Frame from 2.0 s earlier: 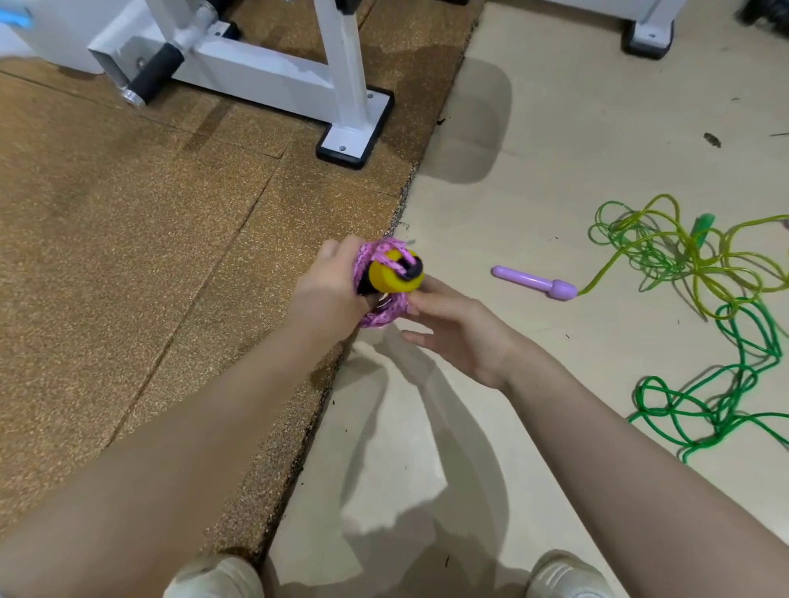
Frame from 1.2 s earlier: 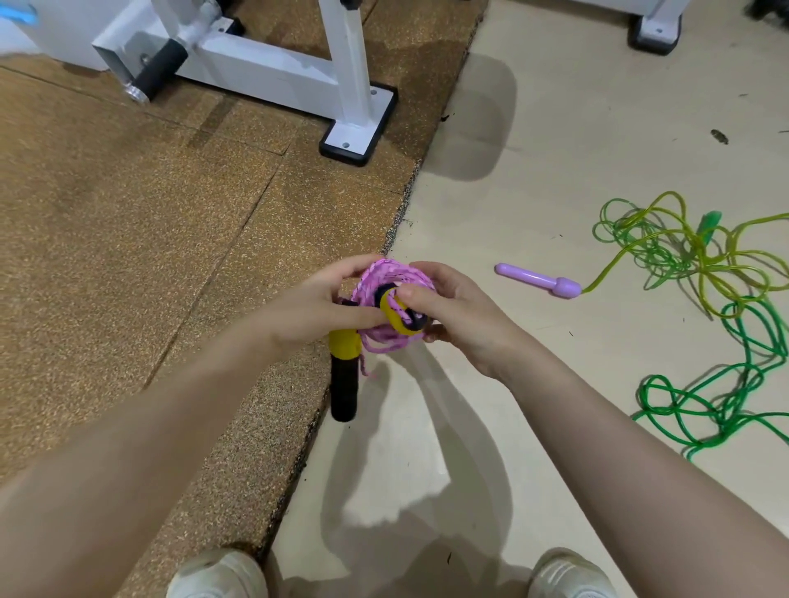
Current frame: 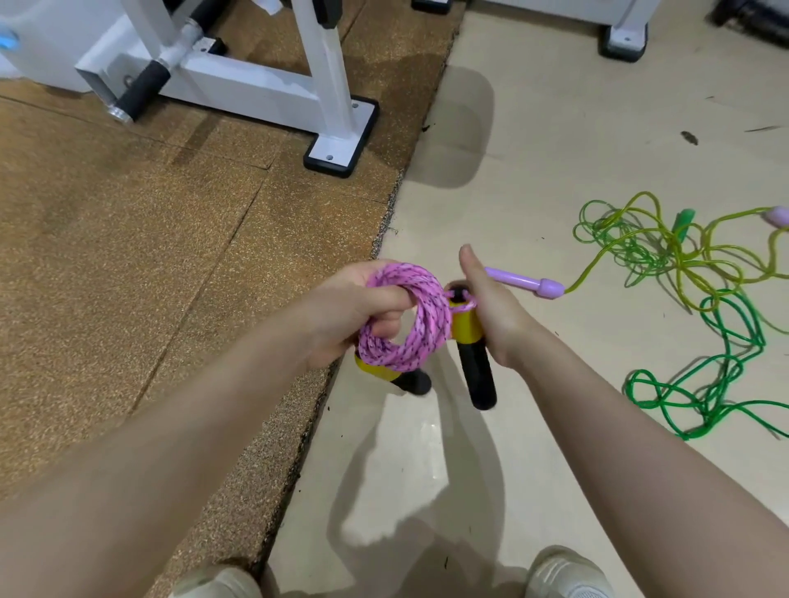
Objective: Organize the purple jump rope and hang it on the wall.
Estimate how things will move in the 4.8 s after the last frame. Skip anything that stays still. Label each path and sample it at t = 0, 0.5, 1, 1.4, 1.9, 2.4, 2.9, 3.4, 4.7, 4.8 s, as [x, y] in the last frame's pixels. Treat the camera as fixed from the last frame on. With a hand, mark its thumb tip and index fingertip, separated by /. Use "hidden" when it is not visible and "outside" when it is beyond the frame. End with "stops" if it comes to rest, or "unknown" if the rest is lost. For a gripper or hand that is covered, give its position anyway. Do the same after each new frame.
purple jump rope with yellow-black handles: [407, 318] [469, 281] [625, 210] outside outside hidden hidden hidden hidden hidden
left hand: [409, 310]/[409, 299] [496, 243]/[505, 217] unknown
right hand: [458, 252]/[435, 322] [507, 255]/[502, 245] outside unknown

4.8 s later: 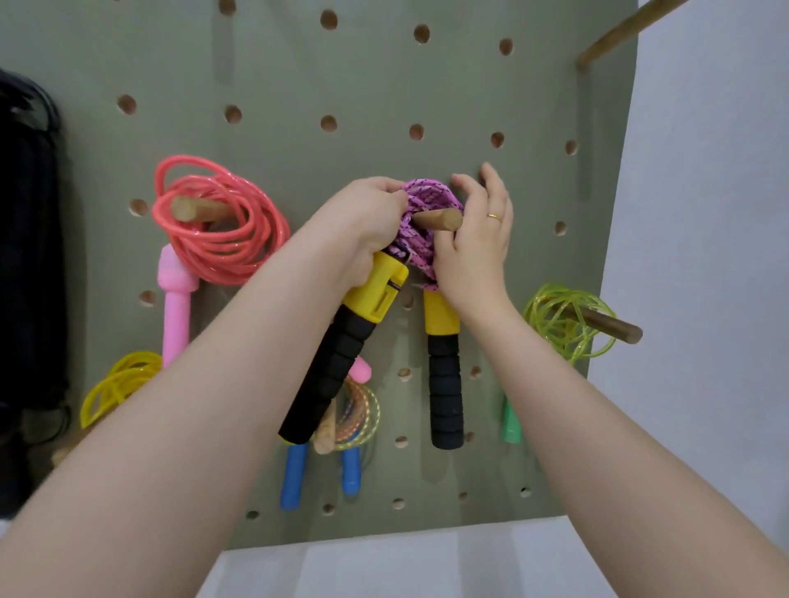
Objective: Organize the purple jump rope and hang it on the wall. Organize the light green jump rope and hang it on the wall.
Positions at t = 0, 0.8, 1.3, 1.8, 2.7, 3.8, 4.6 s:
left hand: [403, 194]/[426, 195] [405, 241]/[365, 184] outside unknown
right hand: [447, 220]/[453, 180] [433, 264]/[484, 190] outside unknown

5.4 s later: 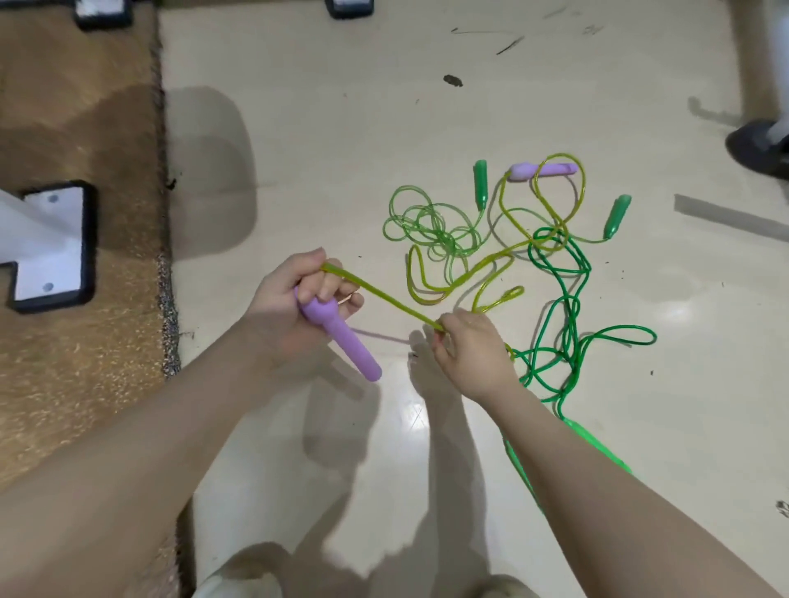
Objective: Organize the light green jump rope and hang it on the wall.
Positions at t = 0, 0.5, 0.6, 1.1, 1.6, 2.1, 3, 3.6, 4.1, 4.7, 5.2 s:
light green jump rope with lilac handles: [450, 284] [418, 336] [414, 323] [433, 322] [411, 321] [389, 352] [391, 347] [378, 371] [383, 370] [403, 365] [410, 356]
left hand: [339, 259]/[298, 300] [405, 378]/[414, 335] [404, 349]/[413, 305] [427, 340]/[433, 308] [292, 334]/[310, 325] [226, 355]/[217, 349] [365, 319]/[341, 338] [349, 225]/[390, 221] [382, 278]/[415, 257] [422, 282]/[450, 329] [428, 396]/[497, 378]
right hand: [436, 333]/[444, 347] [422, 315]/[415, 332] [419, 302]/[415, 326] [486, 276]/[473, 290] [551, 285]/[553, 284] [600, 252]/[626, 219] [486, 305]/[508, 334] [417, 362]/[416, 385] [430, 379]/[428, 397] [422, 312]/[455, 313] [495, 324]/[489, 315]

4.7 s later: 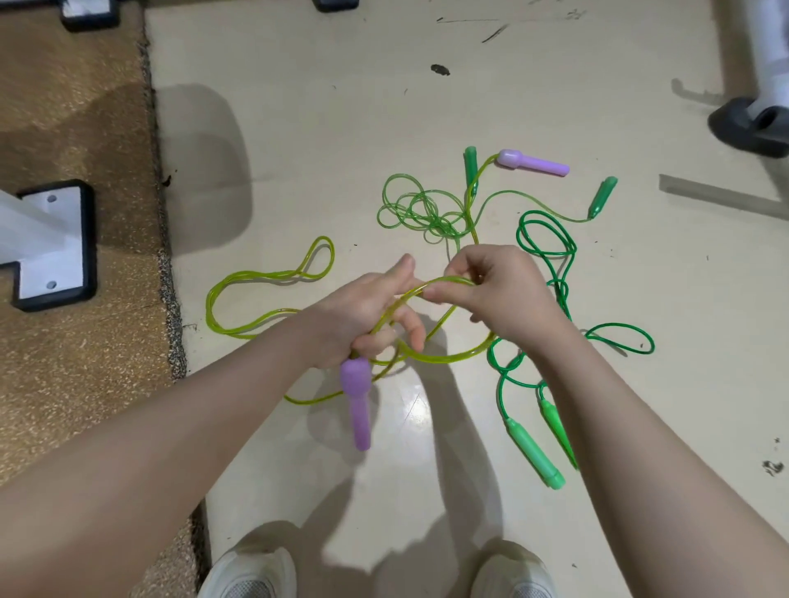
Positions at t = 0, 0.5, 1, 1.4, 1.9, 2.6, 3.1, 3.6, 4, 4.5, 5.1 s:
light green jump rope with lilac handles: [401, 339] [407, 330] [363, 336] [368, 314] [403, 345] [403, 330] [393, 362] [383, 298] [390, 323] [420, 359] [411, 318]
left hand: [416, 259]/[444, 303] [424, 358]/[489, 343] [320, 245]/[296, 220] [341, 246]/[324, 198] [428, 285]/[454, 255] [409, 272]/[466, 276] [397, 287]/[387, 241] [384, 244]/[430, 221] [393, 268]/[371, 237] [434, 372]/[429, 354] [294, 235]/[300, 248]
right hand: [417, 288]/[448, 288] [487, 300]/[482, 290] [407, 381]/[395, 375] [469, 270]/[462, 273] [482, 245]/[494, 264] [471, 278]/[474, 311] [388, 360]/[363, 338] [429, 352]/[427, 357] [428, 375]/[412, 371] [505, 327]/[463, 315] [527, 349]/[511, 329]

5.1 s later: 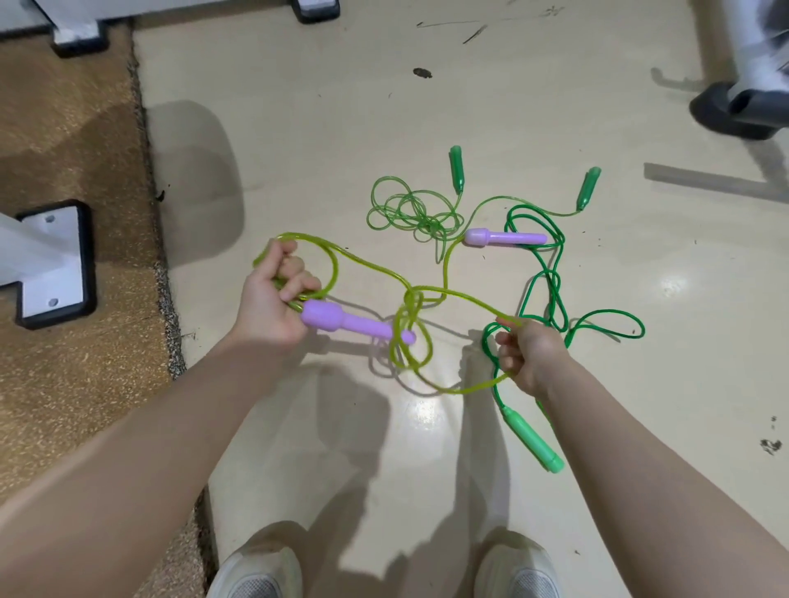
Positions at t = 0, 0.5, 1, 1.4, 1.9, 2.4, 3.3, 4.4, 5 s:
light green jump rope with lilac handles: [401, 314] [387, 318] [398, 276] [386, 258] [348, 294] [368, 242] hidden hidden hidden
left hand: [282, 240]/[288, 251] [292, 243]/[288, 240] [309, 284]/[303, 277] [293, 259]/[304, 282] [362, 259]/[363, 247] [323, 223]/[333, 221] unknown
right hand: [517, 339]/[501, 320] [477, 331]/[443, 305] [480, 281]/[455, 289] [505, 275]/[500, 295] [347, 282]/[352, 262] [395, 288]/[411, 290] unknown

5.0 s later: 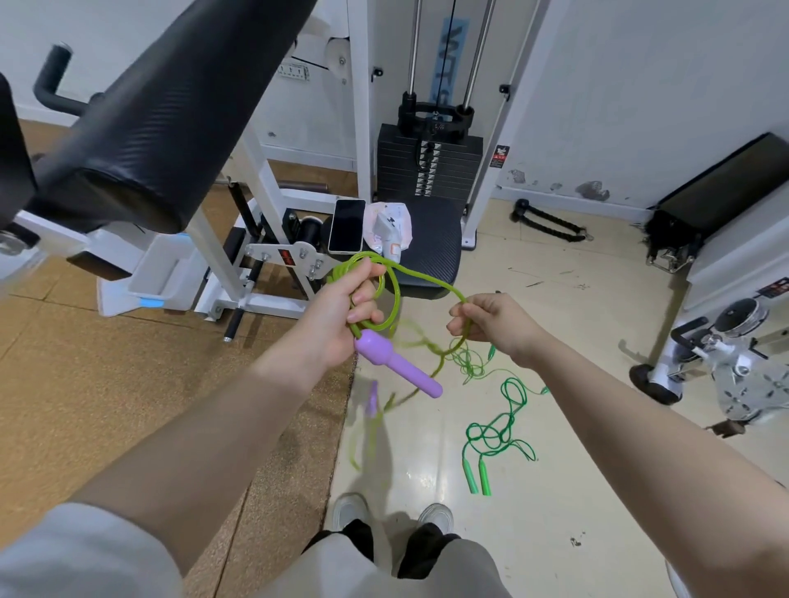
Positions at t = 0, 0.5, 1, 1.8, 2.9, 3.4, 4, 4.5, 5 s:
light green jump rope with lilac handles: [382, 311] [368, 304] [370, 306] [347, 293] [320, 305] [415, 284] [427, 242] [370, 257] [399, 254]
left hand: [369, 261]/[383, 272] [353, 260]/[367, 272] [360, 270]/[368, 283] [363, 269]/[370, 269] [354, 307]/[371, 279] [443, 247]/[487, 227] [454, 198]/[428, 159] [366, 228]/[331, 196] [409, 203]/[463, 229]
right hand: [466, 307]/[452, 314] [465, 311]/[477, 313] [479, 285]/[480, 301] [438, 325]/[430, 317] [339, 327]/[352, 328] [426, 264]/[437, 307] [500, 273]/[470, 272] [453, 316]/[442, 329] [448, 160]/[470, 196]

